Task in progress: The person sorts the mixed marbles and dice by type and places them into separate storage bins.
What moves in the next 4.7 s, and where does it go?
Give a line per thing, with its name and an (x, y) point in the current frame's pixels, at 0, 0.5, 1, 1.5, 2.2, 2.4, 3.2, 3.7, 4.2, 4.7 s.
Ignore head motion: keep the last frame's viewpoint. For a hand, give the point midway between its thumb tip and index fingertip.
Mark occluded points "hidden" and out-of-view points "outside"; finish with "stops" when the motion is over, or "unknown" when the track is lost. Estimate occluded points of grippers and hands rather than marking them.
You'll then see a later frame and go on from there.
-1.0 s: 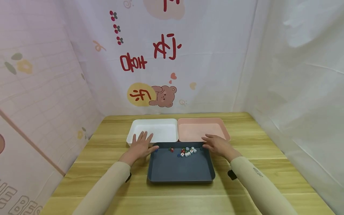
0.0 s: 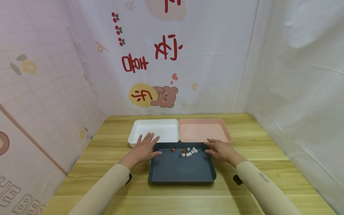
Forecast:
dark blue marble: (157, 150) (157, 150) (157, 150) (157, 150) (157, 150) (157, 150) hidden hidden (160, 142) (157, 135)
left hand: (160, 145) (162, 151) (161, 151) (160, 152) (159, 152) (159, 152) (157, 149) (158, 151) (160, 144) (158, 137)

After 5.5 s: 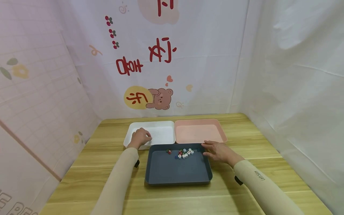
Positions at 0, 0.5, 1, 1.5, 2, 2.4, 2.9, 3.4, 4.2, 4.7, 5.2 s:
dark blue marble: (150, 137) (152, 138) hidden hidden hidden (173, 142) stops
left hand: (151, 139) (152, 138) (151, 137) (154, 135) (160, 137) (165, 139) (172, 146) (177, 154) (178, 158) stops

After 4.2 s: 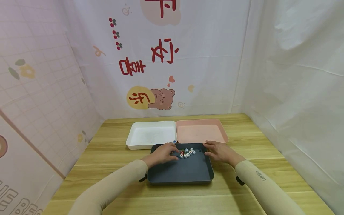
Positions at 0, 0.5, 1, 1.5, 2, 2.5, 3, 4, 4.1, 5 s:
light blue marble: (178, 156) (178, 156) (178, 156) (178, 157) (175, 153) (174, 149) (170, 144) (161, 134) (160, 134) (175, 136)
left hand: (179, 158) (179, 159) (179, 159) (178, 159) (176, 155) (175, 151) (170, 145) (158, 137) (158, 137) (160, 135)

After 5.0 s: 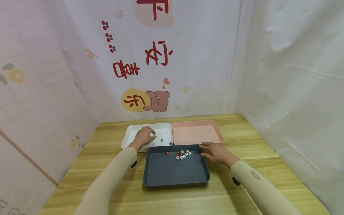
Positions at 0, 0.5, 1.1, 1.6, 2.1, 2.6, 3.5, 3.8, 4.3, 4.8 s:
red die: (167, 154) (167, 154) (167, 154) (167, 154) (167, 154) (167, 154) (167, 154) (167, 154) (167, 150) (170, 145)
left hand: (155, 137) (157, 137) (161, 139) (164, 144) (165, 149) (167, 153) (168, 155) (168, 156) (168, 152) (170, 147)

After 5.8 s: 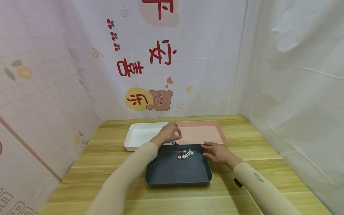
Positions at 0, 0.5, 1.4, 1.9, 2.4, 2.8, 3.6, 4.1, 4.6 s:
red die: (181, 136) (185, 135) (189, 140) (186, 144) stops
left hand: (181, 138) (186, 137) (189, 141) (185, 140) (178, 140) (174, 141) (165, 149) (166, 151) (167, 153)

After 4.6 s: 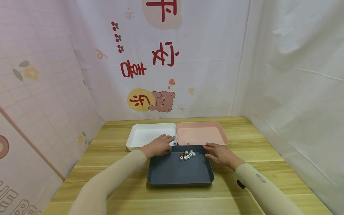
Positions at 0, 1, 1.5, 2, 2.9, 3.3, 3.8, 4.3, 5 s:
green marble: (169, 152) (171, 149) (171, 147) (166, 139) (157, 139) hidden hidden hidden hidden
left hand: (169, 153) (172, 153) (172, 149) (166, 141) (156, 140) (154, 136) (155, 139) (153, 146) (152, 157)

